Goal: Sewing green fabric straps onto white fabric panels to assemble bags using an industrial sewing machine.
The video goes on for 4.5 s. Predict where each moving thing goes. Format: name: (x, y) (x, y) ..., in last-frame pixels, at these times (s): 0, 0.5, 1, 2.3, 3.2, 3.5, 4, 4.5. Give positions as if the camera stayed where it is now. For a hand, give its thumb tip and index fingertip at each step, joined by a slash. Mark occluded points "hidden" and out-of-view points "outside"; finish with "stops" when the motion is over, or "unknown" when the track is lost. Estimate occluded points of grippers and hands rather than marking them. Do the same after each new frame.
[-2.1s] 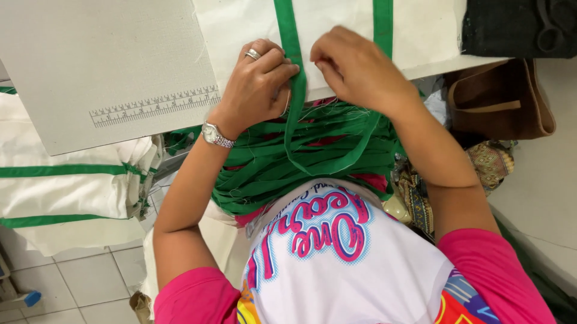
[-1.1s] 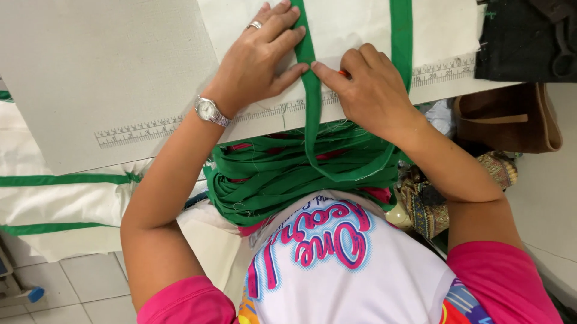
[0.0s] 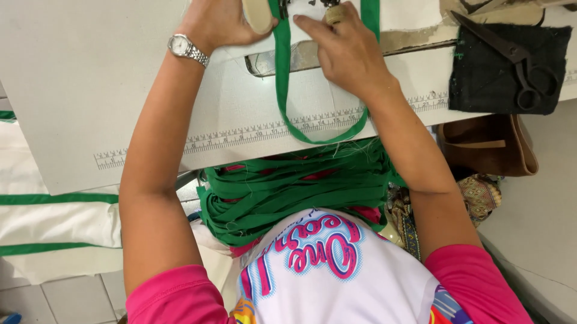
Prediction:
white fabric panel with green handle: (311, 14) (168, 26) (175, 51) outside (217, 75) (228, 93) (241, 96) (249, 99)
right hand: (327, 36)/(300, 17) (335, 85)/(325, 74) (333, 81)/(323, 80) (338, 81)/(328, 75) (359, 96)/(347, 92) (339, 116)/(328, 113) (346, 109)/(333, 104) (349, 114)/(336, 111)

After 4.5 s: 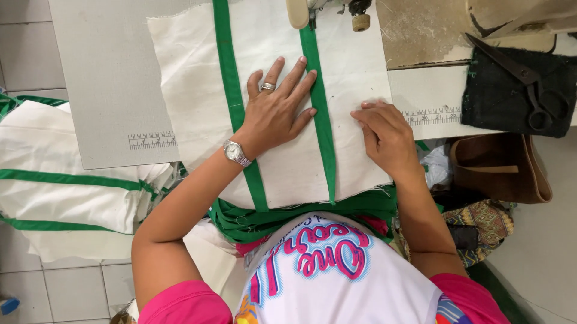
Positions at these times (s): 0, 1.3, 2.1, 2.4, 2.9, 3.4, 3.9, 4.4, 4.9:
white fabric panel with green handle: (275, 99) (266, 66) (262, 47) (265, 58) (265, 54) (261, 37) (262, 33) (264, 27) (246, 9)
left hand: (315, 109)/(313, 74) (319, 127)/(315, 88) (308, 102)/(321, 94) (311, 112)/(323, 102) (318, 102)/(320, 81) (316, 76)/(317, 48) (305, 77)/(314, 76) (294, 88)/(313, 88) (291, 50)/(310, 45)
right hand: (366, 119)/(354, 115) (332, 148)/(325, 140) (429, 45)/(422, 44) (345, 123)/(333, 119) (335, 131)/(321, 123) (332, 106)/(318, 96) (342, 92)/(327, 76) (334, 93)/(323, 85) (334, 55)/(319, 40)

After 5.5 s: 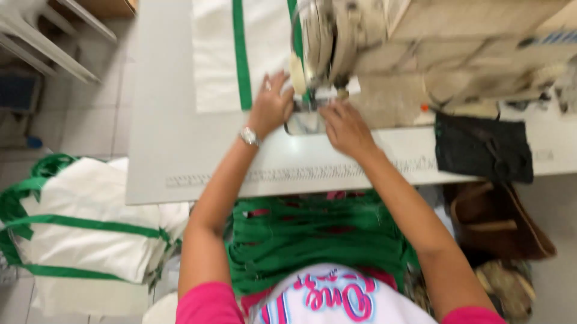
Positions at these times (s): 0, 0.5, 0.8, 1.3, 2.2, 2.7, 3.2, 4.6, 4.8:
white fabric panel with green handle: (266, 45) (274, 68) stops
plain white fabric panel: (162, 310) (162, 310) (162, 310) (162, 310) (290, 255) (377, 157) (309, 169) (288, 159) (288, 157)
left hand: (292, 99)/(294, 88) (285, 153)/(277, 132) (278, 156)/(275, 142) (177, 311)/outside (257, 271)/(229, 238) (294, 192)/(345, 191) (251, 151)/(242, 128) (271, 145)/(269, 127) (349, 215)/(341, 220)
right hand: (326, 121)/(319, 111) (332, 113)/(326, 107) (331, 112)/(325, 106) (329, 118)/(321, 108) (282, 229)/(276, 209) unknown

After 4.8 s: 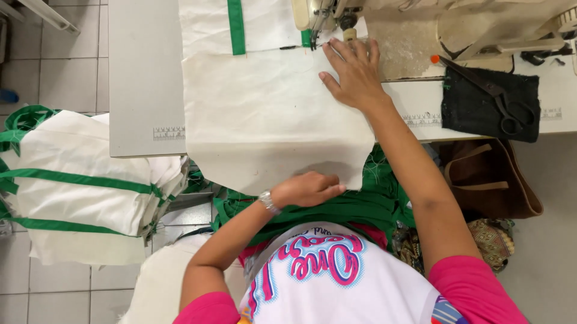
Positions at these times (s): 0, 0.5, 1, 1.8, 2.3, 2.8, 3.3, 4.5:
green fabric strap: hidden hidden hidden (313, 182) (305, 214) (319, 194) (281, 226) (226, 131)
left hand: (340, 179)/(331, 184) (328, 200)/(327, 184) (317, 184)/(316, 183) (304, 178)/(300, 179) (259, 218)/(246, 230) (189, 238)/(166, 248) (268, 245)/(259, 199) (27, 187)/(29, 195)
right hand: (322, 73)/(325, 45) (328, 178)/(326, 173) (326, 193)/(326, 184) (324, 183)/(323, 182) (345, 209)/(345, 203) (464, 156)/(457, 151) (301, 237)/(304, 229) (359, 78)/(356, 80)

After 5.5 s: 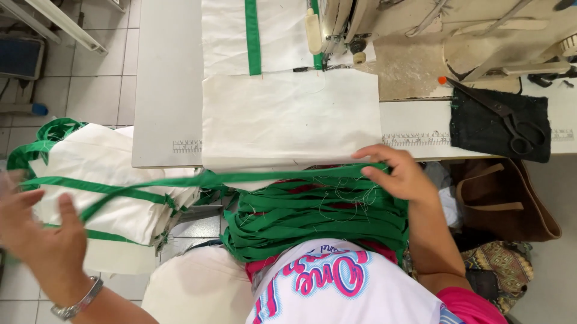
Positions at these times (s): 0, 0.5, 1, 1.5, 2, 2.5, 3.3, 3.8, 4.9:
green fabric strap: (248, 176) (267, 206) (279, 211) (276, 207) (219, 237) (257, 244) (295, 191) (286, 145) (321, 141)
right hand: (364, 170)/(356, 156) (337, 180)/(327, 175) (336, 191)/(324, 187) (299, 219)/(298, 213) (296, 226)/(295, 210) (322, 226)/(315, 215) (311, 208)/(315, 212) (313, 176)/(313, 182) (326, 178)/(331, 180)

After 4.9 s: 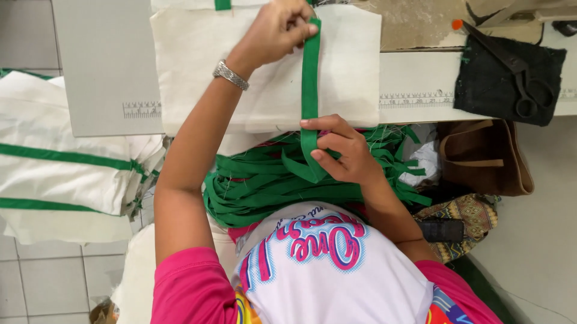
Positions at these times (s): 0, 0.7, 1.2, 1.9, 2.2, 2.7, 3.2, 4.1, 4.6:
green fabric strap: (309, 103) (319, 112) (322, 112) (318, 113) (316, 107) (318, 101) (319, 102) (319, 112) (322, 114)
left hand: (314, 25)/(308, 30) outside (298, 52)/(289, 60) (313, 63)/(319, 50) (318, 64)/(318, 43) (315, 64)/(309, 48) (313, 55)/(309, 45) (306, 56)/(323, 45) (303, 55)/(319, 42)
right hand: (316, 151)/(321, 152) (329, 134)/(327, 135) (331, 127)/(314, 124) (324, 115)/(315, 102) (322, 106)/(313, 96) (326, 95)/(317, 88) (327, 92)/(317, 87) (323, 102)/(312, 96) (324, 104)/(316, 96)

